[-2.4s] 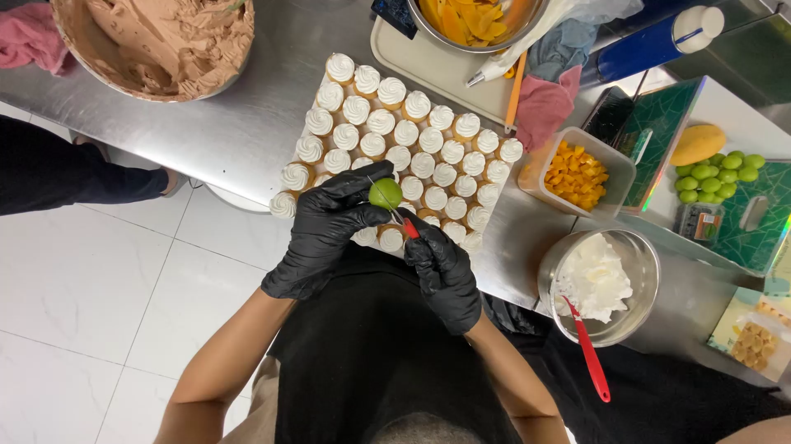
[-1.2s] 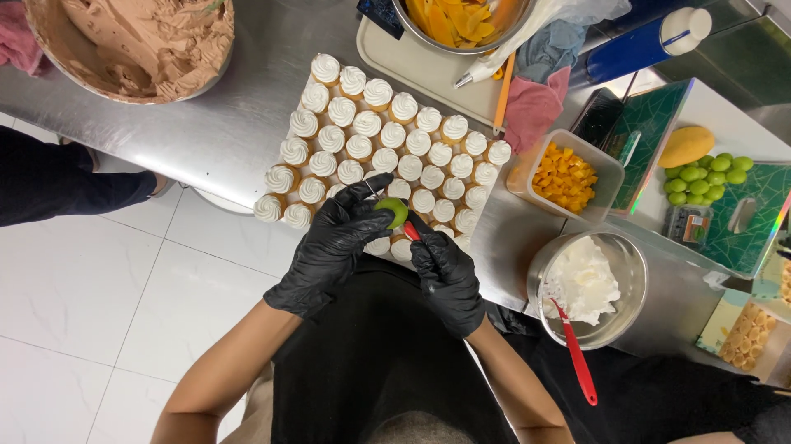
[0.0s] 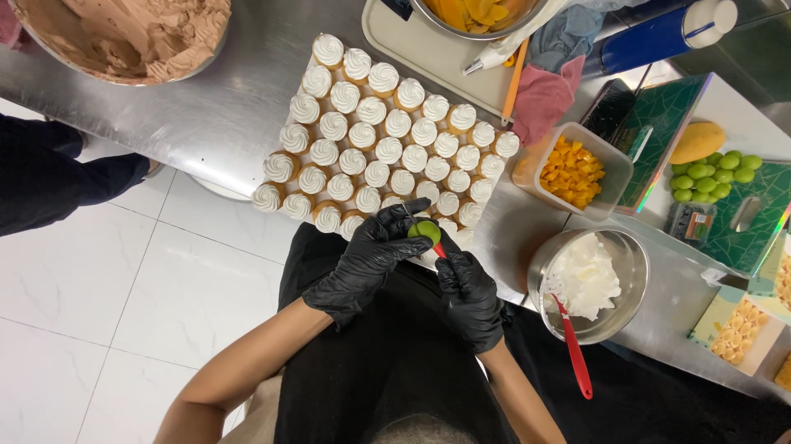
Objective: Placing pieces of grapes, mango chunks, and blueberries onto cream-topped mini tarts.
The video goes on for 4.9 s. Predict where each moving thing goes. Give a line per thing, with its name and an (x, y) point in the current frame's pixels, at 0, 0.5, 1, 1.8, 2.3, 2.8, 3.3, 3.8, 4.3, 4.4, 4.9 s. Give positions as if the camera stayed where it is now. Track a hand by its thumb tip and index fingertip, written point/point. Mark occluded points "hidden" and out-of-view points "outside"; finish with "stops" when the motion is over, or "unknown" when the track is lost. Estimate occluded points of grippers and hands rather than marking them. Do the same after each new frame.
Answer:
red-handled paring knife: (436, 245) (464, 280) (424, 231) (349, 124) (327, 71) (346, 127) (367, 119) (359, 94) (413, 129) (482, 160) (711, 213)
green grape: (425, 232) (406, 209) (398, 224) (336, 132) (325, 79) stops
green grape half: hidden hidden hidden (306, 150) (241, 167) (315, 155) (356, 122) (349, 96) (355, 105) stops
left hand: (422, 242)/(427, 206) (401, 218)/(407, 189) (400, 233)/(404, 217) (320, 153)/(321, 135) (240, 171)/(238, 138) (315, 163)/(301, 128) (339, 148)/(321, 115) (260, 167)/(249, 142) (299, 174)/(293, 145) (310, 175)/(306, 146) (409, 223)/(407, 199)
right hand: (439, 267)/(443, 253) (471, 303)/(471, 280) (407, 242)/(412, 207) (338, 153)/(332, 113) (324, 97)/(316, 61) (324, 154)/(311, 106) (358, 143)/(352, 101) (349, 110)/(350, 79) (400, 131)/(406, 107) (465, 154)/(472, 131) (691, 203)/(710, 195)

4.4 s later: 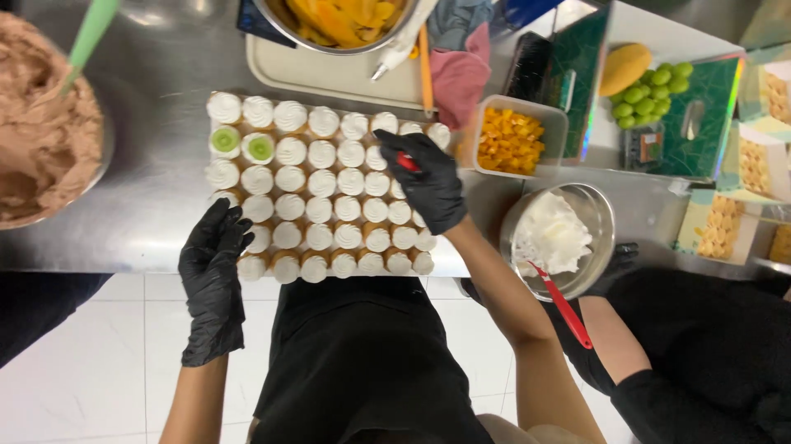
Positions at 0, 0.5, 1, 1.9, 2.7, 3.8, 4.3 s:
red-handled paring knife: (403, 159) (651, 126) (668, 101) (404, 264) (401, 276) (393, 271) (395, 267)
green grape: hidden hidden hidden (371, 235) (367, 253) (382, 272) (383, 273)
left hand: (238, 231)/(224, 203) (351, 245)/(342, 221) (384, 252)/(376, 229) (372, 249)/(366, 208) (371, 273)/(360, 223) (381, 293)/(374, 243) (386, 293)/(377, 245)
right hand: (384, 158)/(382, 134) (630, 122)/(646, 108) (653, 97)/(643, 105) (412, 270)/(399, 221) (402, 289)/(401, 234) (392, 279)/(386, 234) (394, 280)/(386, 239)

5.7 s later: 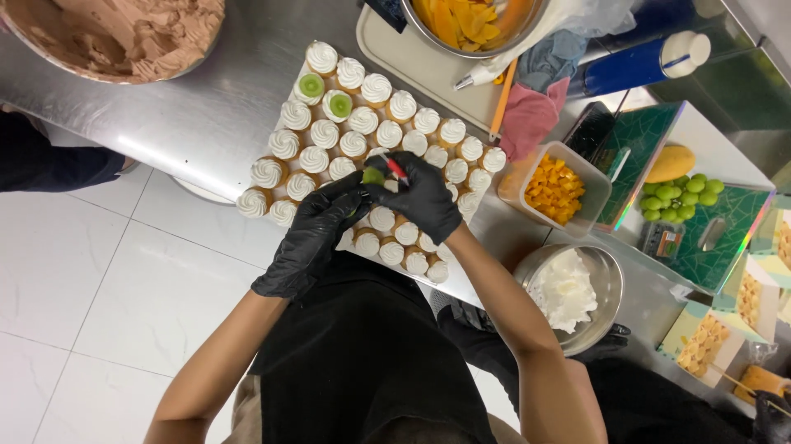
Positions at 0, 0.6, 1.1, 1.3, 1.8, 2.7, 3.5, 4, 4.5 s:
red-handled paring knife: (392, 165) (377, 107) (380, 107) (360, 175) (393, 159) (409, 124) (686, 219) (693, 207) (706, 210)
green grape: (373, 176) (368, 113) (366, 108) stops
green grape half: hidden (306, 210) (308, 199) (325, 197) (375, 172) (399, 130) (374, 127) stops
left hand: (357, 198)/(365, 176) (304, 198)/(314, 175) (302, 179)/(319, 164) (307, 173)/(324, 166) (345, 164)/(361, 148) (306, 171)/(323, 155) (368, 211)/(374, 190) (383, 250)/(377, 225) (427, 249)/(419, 225)
right hand: (372, 194)/(378, 162) (362, 121)/(371, 98) (371, 112)/(373, 98) (341, 196)/(339, 152) (373, 188)/(382, 156) (403, 129)/(410, 122) (674, 211)/(697, 203) (664, 203)/(696, 197) (689, 205)/(682, 202)

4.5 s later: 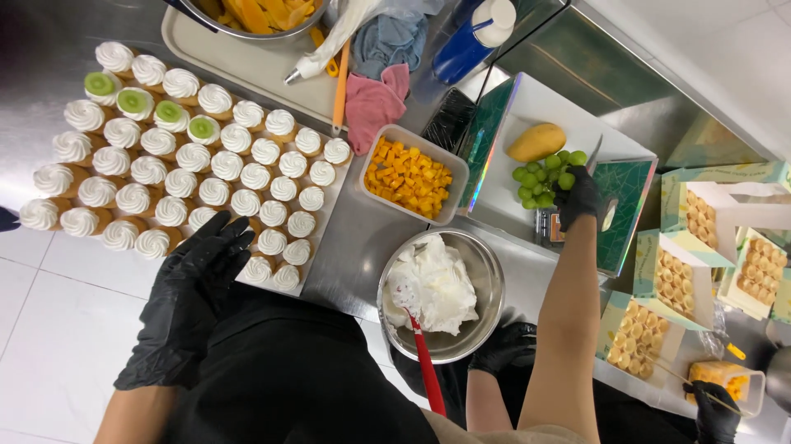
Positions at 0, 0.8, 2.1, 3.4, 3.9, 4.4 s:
red-handled paring knife: (590, 168) (245, 192) (138, 236) (143, 219) (177, 217) (178, 204)
green grape: (566, 180) (214, 222) (87, 190) (114, 199) (150, 198) (190, 203)
green grape half: hidden hidden hidden hidden (125, 206) (176, 218)
green grape: hidden (193, 241) (64, 201) (86, 220) (117, 231) (168, 231)
left hand: (214, 236)/(223, 214) (196, 218)/(224, 212) (108, 220)/(113, 172) (120, 223)/(136, 192) (120, 215)/(159, 189) (178, 209)/(203, 195)
right hand: (572, 165)/(568, 164) (209, 225)/(215, 178) (142, 258)/(145, 202) (162, 241)/(146, 175) (175, 221)/(181, 191) (152, 224)/(156, 167)

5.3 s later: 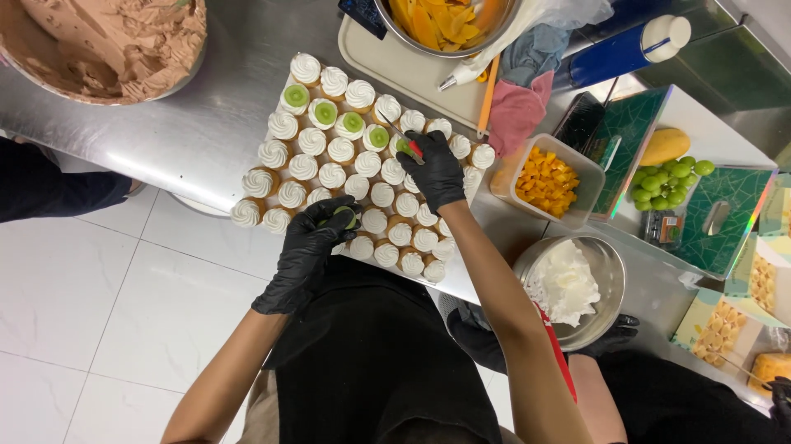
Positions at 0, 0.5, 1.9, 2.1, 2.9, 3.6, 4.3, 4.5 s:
red-handled paring knife: (412, 146) (401, 239) (416, 251) (413, 268) (406, 269) (402, 255) (412, 251) (413, 253)
green grape half: (345, 217) (386, 229) (438, 161) stops
green grape: (328, 226) hidden (397, 222) (394, 228) (385, 233) (393, 239) (419, 238) (409, 237)
left hand: (347, 217)/(350, 202) (383, 234)/(384, 201) (393, 238)/(395, 199) (393, 245)/(388, 209) (384, 256)/(379, 209) (390, 258)/(383, 213) (380, 252)/(396, 212) (388, 238)/(399, 220)
right hand: (400, 156)/(409, 134) (386, 251)/(386, 210) (418, 262)/(414, 218) (415, 283)/(418, 232) (410, 280)/(413, 230) (405, 269)/(416, 220) (419, 257)/(409, 217) (424, 258)/(408, 228)

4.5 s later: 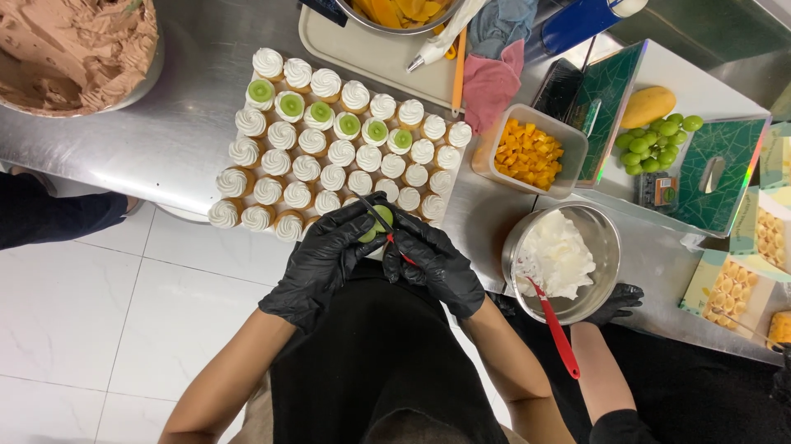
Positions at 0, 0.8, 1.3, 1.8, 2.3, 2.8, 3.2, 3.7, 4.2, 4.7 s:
red-handled paring knife: (389, 234) (399, 225) (400, 221) (447, 147) (446, 148) (416, 213) (401, 233) (458, 152) stops
green grape: (381, 218) (387, 229) (387, 227) (433, 151) (430, 150) stops
green grape half: (367, 232) (358, 230) (357, 225) (359, 237) (351, 237) (370, 231) (394, 237) (454, 157) stops
left hand: (364, 223)/(375, 204) (377, 235)/(379, 222) (375, 228)/(382, 221) (362, 224)/(373, 213) (353, 222)/(365, 213) (362, 217)/(379, 209) (380, 231)/(391, 217) (373, 234)/(380, 210) (357, 231)/(365, 208) (362, 229)/(368, 205)
right hand: (400, 238)/(383, 210) (389, 247)/(387, 211) (390, 249)/(382, 198) (428, 161)/(441, 140) (430, 155)/(440, 138) (395, 230)/(401, 200) (391, 254)/(397, 220) (446, 167)/(455, 142) (459, 159)/(463, 150) (449, 157)/(459, 150)

